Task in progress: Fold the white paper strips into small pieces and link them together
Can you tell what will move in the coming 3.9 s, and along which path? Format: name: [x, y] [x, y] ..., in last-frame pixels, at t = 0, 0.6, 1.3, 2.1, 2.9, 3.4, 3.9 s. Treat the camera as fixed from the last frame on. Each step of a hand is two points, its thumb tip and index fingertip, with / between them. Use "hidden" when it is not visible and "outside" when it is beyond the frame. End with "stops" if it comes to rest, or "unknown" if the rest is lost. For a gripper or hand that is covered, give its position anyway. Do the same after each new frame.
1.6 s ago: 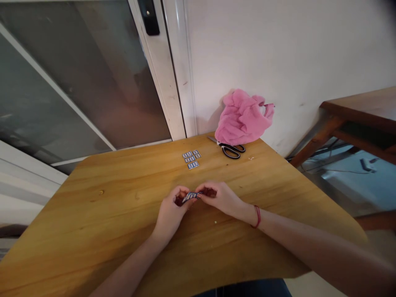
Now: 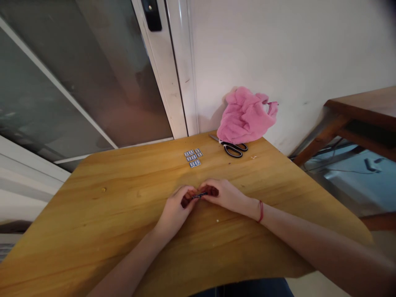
folded blue-and-white label strip: [199, 196] [200, 197] [202, 195] [200, 197] [198, 193] [208, 157] [205, 160]
left hand: [197, 198]/[197, 195] [196, 199]/[197, 199] [195, 199]/[197, 199] [196, 199]/[195, 197] [195, 198]/[195, 195] [192, 194]/[191, 187] [193, 196]/[193, 187]
right hand: [203, 197]/[200, 192] [202, 192]/[200, 195] [206, 187]/[205, 188] [205, 200]/[199, 197] [204, 190]/[200, 190] [210, 157]/[210, 159] [207, 159]/[206, 159]

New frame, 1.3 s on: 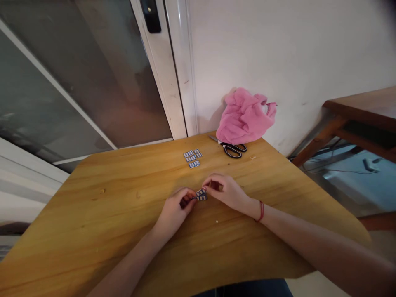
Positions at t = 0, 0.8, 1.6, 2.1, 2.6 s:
folded blue-and-white label strip: [201, 196] [200, 198] [198, 194] [208, 158] [204, 161]
left hand: [195, 199]/[197, 199] [196, 200]/[195, 197] [195, 198]/[194, 196] [192, 194]/[191, 188] [193, 197]/[192, 188]
right hand: [206, 187]/[204, 188] [204, 200]/[198, 198] [204, 191]/[199, 190] [210, 158]/[209, 159] [206, 160]/[205, 159]

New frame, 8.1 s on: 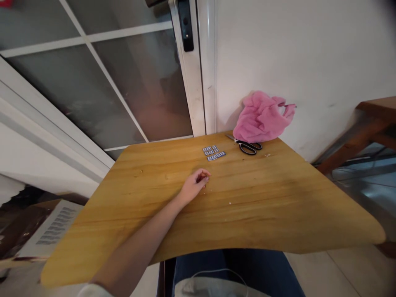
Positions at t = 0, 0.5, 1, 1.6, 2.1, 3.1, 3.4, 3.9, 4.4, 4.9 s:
bunch of small blue-and-white paper labels: [211, 152] [211, 152] [211, 152] [209, 150] [208, 148] [209, 164] [210, 165] [212, 168] stops
left hand: [209, 179]/[210, 177] [209, 179]/[210, 178] [200, 173]/[203, 168] [211, 142]/[208, 141] [207, 143]/[205, 143] [200, 155]/[203, 151] [196, 158]/[198, 151] [200, 160]/[203, 156] [206, 175]/[207, 162] [201, 175]/[200, 162]

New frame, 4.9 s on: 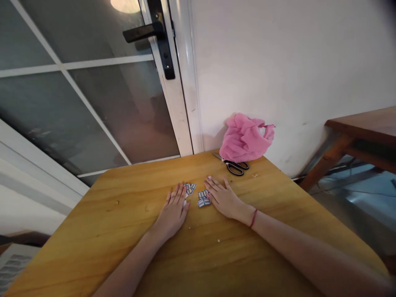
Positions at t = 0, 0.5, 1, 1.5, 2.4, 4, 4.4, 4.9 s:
left hand: [188, 203]/[187, 187] [190, 207]/[176, 191] [179, 187]/[178, 182] [185, 193]/[186, 186] [168, 203]/[178, 191] [185, 191]/[188, 190] [171, 202]/[167, 187] [199, 187]/[196, 178]
right hand: [209, 195]/[204, 183] [215, 192]/[210, 179] [205, 196]/[208, 188] [204, 197]/[208, 193] [208, 193]/[211, 188] [227, 177]/[221, 180] [222, 177]/[217, 172] [203, 186]/[199, 179]

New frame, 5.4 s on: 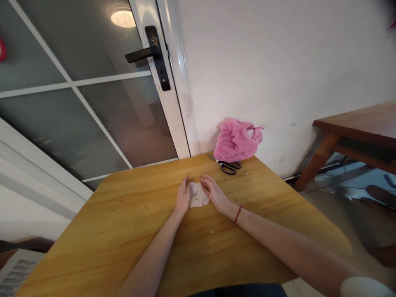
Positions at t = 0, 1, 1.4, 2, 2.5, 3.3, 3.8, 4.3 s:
bunch of small blue-and-white paper labels: [197, 195] [198, 202] stops
left hand: [188, 184]/[189, 176] [196, 198]/[198, 188] unknown
right hand: [207, 178]/[201, 175] [203, 181]/[200, 181] [203, 213]/[196, 190] [202, 211]/[199, 197] [205, 209]/[201, 198] [202, 202]/[198, 194] [199, 206]/[197, 195] [198, 206]/[193, 197]

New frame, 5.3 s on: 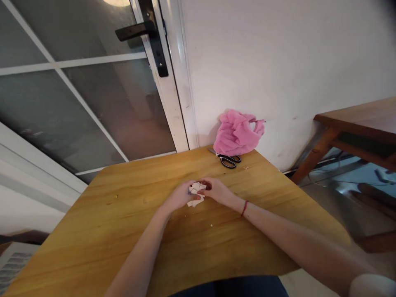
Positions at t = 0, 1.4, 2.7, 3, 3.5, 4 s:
bunch of small blue-and-white paper labels: [196, 191] [196, 189] [179, 177] [181, 178] [195, 185] [197, 180]
left hand: [201, 198]/[202, 187] [201, 186]/[198, 182] [181, 178]/[179, 173] [185, 179]/[181, 172] [197, 183]/[196, 177] [200, 184]/[195, 175]
right hand: [199, 193]/[196, 184] [209, 170]/[206, 170] [196, 203]/[198, 193] [196, 198]/[200, 195] [197, 187]/[200, 186] [200, 183]/[202, 179]

